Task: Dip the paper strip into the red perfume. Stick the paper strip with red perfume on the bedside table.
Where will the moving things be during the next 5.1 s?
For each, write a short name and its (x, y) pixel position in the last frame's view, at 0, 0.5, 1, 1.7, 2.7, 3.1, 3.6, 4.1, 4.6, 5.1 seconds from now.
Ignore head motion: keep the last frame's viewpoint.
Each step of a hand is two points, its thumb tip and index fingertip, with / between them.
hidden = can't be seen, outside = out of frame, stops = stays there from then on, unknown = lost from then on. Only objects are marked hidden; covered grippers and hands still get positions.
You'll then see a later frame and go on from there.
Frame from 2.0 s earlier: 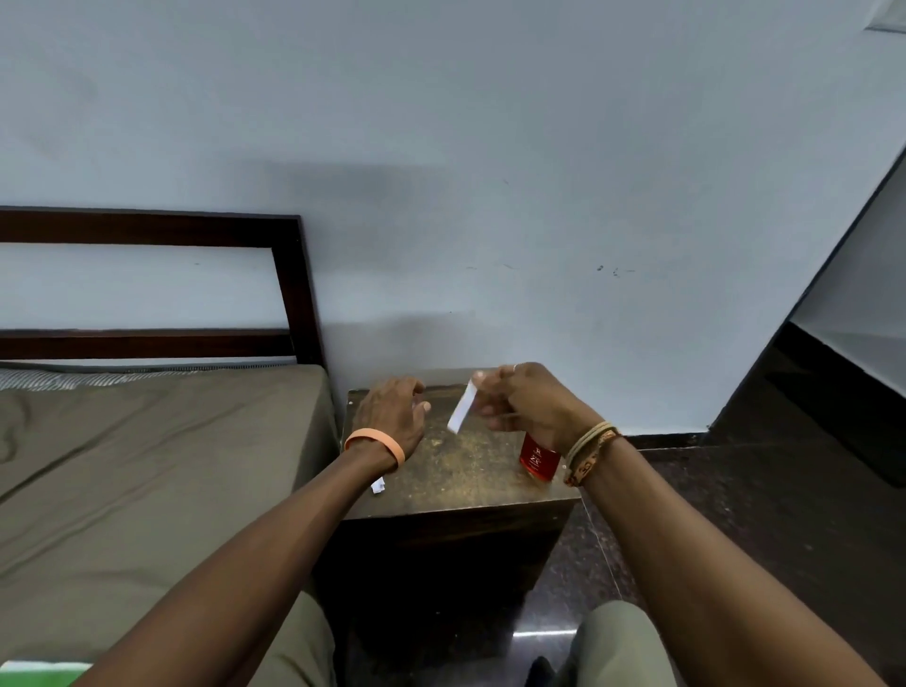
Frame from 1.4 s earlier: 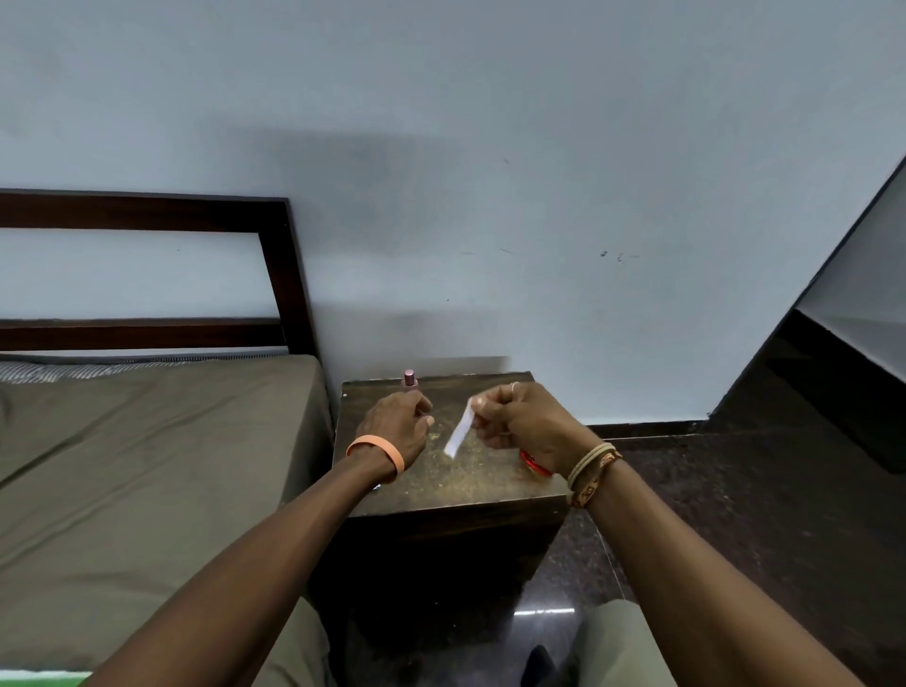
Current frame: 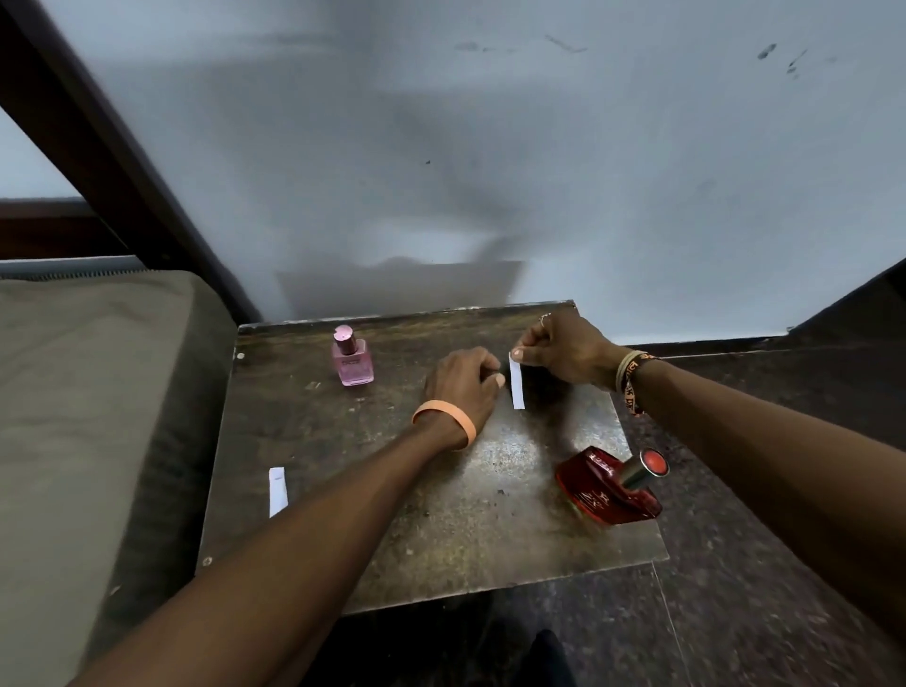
left hand: (498, 375)/(498, 371) (514, 370)/(510, 356) (508, 374)/(506, 360) (634, 474)/(620, 424) (631, 475)/(655, 453) (644, 494)/(661, 449) (627, 480)/(631, 460) (621, 480)/(614, 458) (648, 486)/(637, 461) (648, 486)/(648, 458)
right hand: (513, 355)/(519, 361) (513, 357)/(515, 356) (524, 359)/(520, 346) (662, 514)/(693, 420) (616, 511)/(608, 503) (615, 510)/(608, 504) (607, 506)/(600, 487) (617, 511)/(607, 508) (618, 509)/(607, 492) (610, 511)/(606, 507)

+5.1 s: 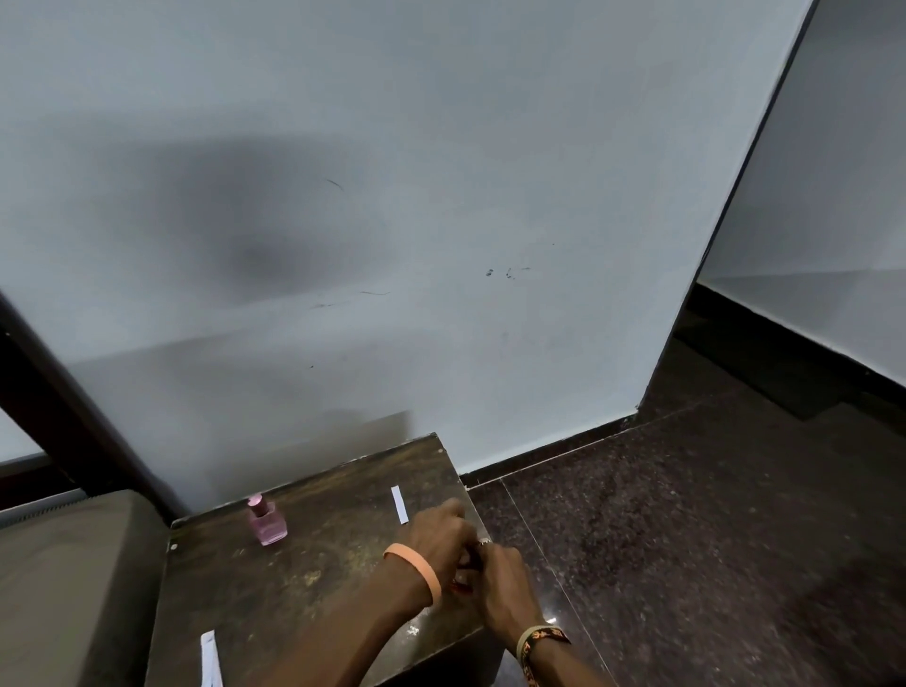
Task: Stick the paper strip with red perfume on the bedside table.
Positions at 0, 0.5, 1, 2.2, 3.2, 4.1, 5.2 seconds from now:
left hand: (463, 542)/(467, 524) (453, 535)/(450, 534) (455, 536)/(451, 532) (453, 538)/(455, 533) (454, 537)/(450, 536) (457, 553)/(454, 527) (458, 547)/(447, 534)
right hand: (456, 573)/(456, 572) (460, 574)/(453, 575) (459, 573)/(449, 564) (465, 571)/(451, 553) (460, 574)/(450, 557) (468, 572)/(455, 569) (468, 576)/(454, 570)

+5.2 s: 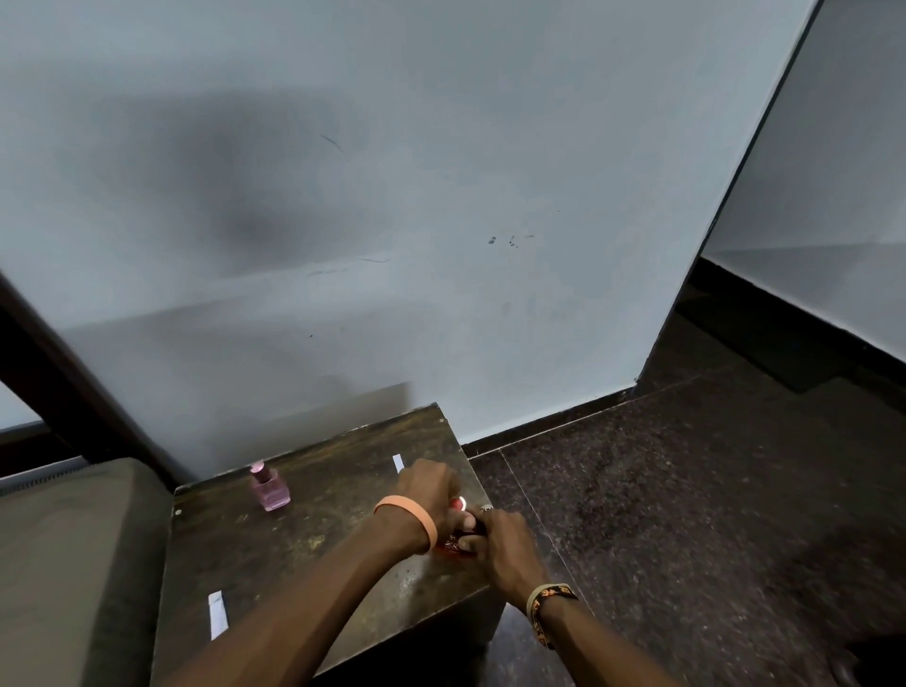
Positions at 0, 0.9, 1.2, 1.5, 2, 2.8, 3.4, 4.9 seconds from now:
red perfume bottle: (460, 534) (460, 534) (457, 533) (454, 533) (456, 533) (397, 450) (388, 433) (390, 443)
left hand: (461, 512)/(450, 500) (462, 508)/(461, 497) (456, 510)/(433, 470) (400, 539)/(395, 507) (418, 548)/(429, 508) (370, 476)/(370, 435) (365, 458)/(362, 423) (354, 486)/(348, 457)
right hand: (471, 541)/(456, 534) (467, 542)/(454, 530) (465, 544)/(456, 521) (468, 564)/(481, 507) (463, 546)/(461, 527) (412, 452)/(414, 429) (402, 435)/(402, 413) (423, 470)/(440, 435)

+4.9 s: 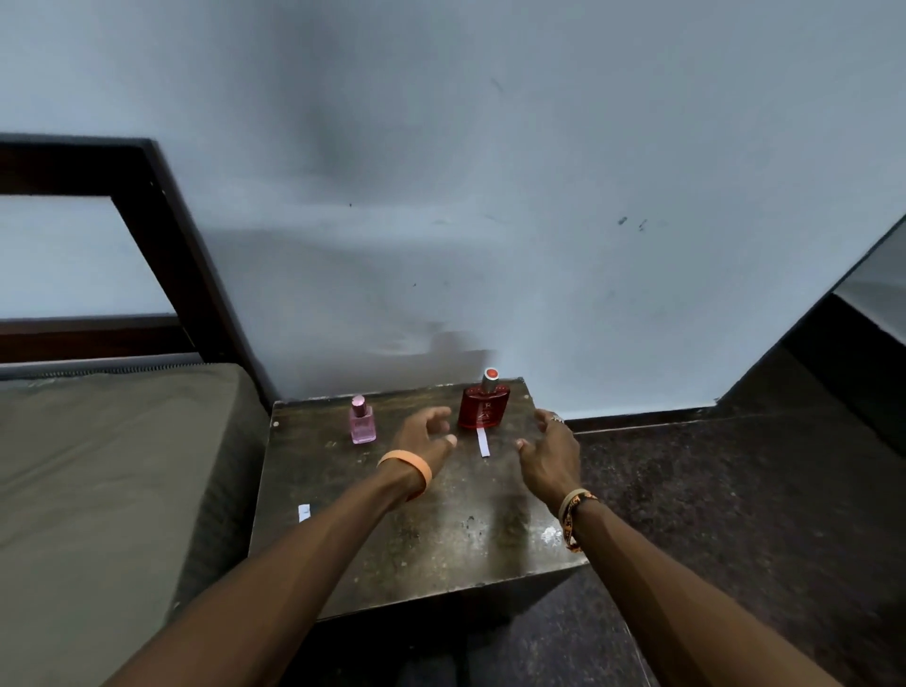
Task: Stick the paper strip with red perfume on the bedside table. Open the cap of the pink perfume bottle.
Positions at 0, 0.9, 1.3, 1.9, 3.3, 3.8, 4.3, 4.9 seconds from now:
bunch of white paper strips: (304, 513) (304, 513) (304, 513) (304, 513) (380, 560) (397, 564) (383, 559) (374, 554)
left hand: (451, 442)/(447, 413) (349, 535)/(357, 511) (304, 554)/(306, 555) (265, 563)/(268, 560) (338, 542)/(336, 541) (356, 575)/(350, 560) (361, 592)/(353, 574) (339, 581)/(332, 569)
right hand: (517, 444)/(537, 413) (439, 551)/(473, 492) (382, 558)/(410, 497) (323, 575)/(336, 554) (367, 569)/(365, 583) (369, 581)/(389, 606) (367, 598)/(386, 595) (357, 569)/(369, 599)

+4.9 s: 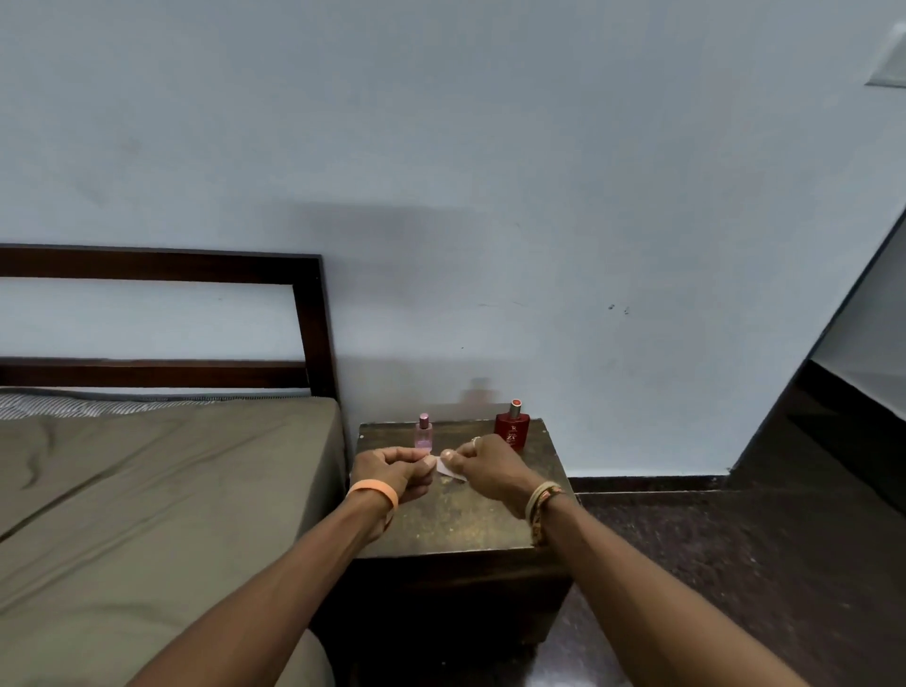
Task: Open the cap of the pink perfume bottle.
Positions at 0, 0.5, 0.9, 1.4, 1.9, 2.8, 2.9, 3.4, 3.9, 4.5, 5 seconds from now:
bunch of white paper strips: (446, 469) (462, 495) (460, 512) (424, 521) (396, 527) (374, 526) stops
white paper strip: hidden hidden hidden hidden (416, 526) (409, 511) (412, 513) (467, 487) (473, 488) (466, 513) (469, 509)
left hand: (432, 464)/(428, 460) (437, 474)/(436, 465) (435, 495)/(436, 490) (414, 500)/(423, 501) (375, 514)/(378, 515) (399, 481)/(400, 483) (414, 488)/(414, 486) (464, 465)/(462, 468) (464, 468)/(465, 470) (462, 496)/(460, 499) (465, 495)/(465, 501)
right hand: (443, 452)/(447, 475) (448, 462)/(445, 494) (441, 502)/(449, 511) (423, 497)/(431, 508) (401, 499)/(399, 508) (404, 493)/(404, 495) (411, 493)/(417, 487) (464, 505)/(472, 487) (476, 519)/(483, 502) (465, 541)/(475, 529) (468, 529)/(478, 524)

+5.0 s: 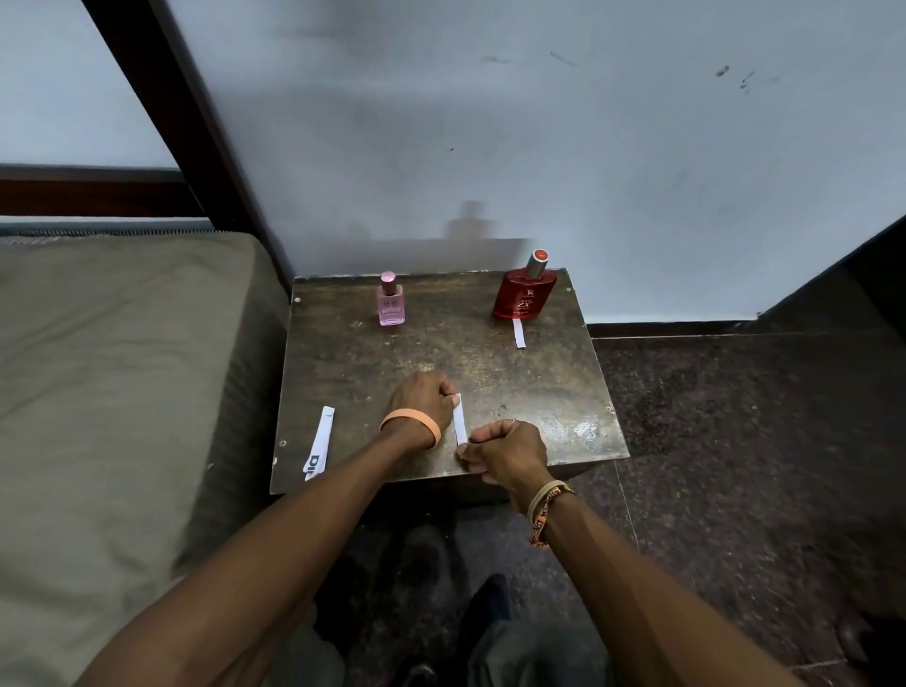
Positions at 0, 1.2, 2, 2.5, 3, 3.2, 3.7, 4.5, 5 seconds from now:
small pink perfume bottle: (389, 303) (389, 303) (389, 304) (473, 333) (575, 408) (569, 421) (553, 417) (561, 414) (560, 412)
left hand: (454, 394)/(454, 402) (427, 386)/(430, 371) (377, 318)/(380, 296) (449, 341)/(468, 317) (549, 419)/(575, 390) (552, 429)/(566, 401) (555, 429)/(556, 398) (564, 413)/(572, 387) (560, 413)/(570, 380)
right hand: (457, 450)/(472, 443) (478, 416)/(484, 428) (394, 311)/(387, 295) (474, 338)/(477, 316) (573, 411)/(579, 393) (567, 424)/(572, 409) (542, 423)/(553, 410) (559, 426)/(550, 425) (555, 421)/(550, 428)

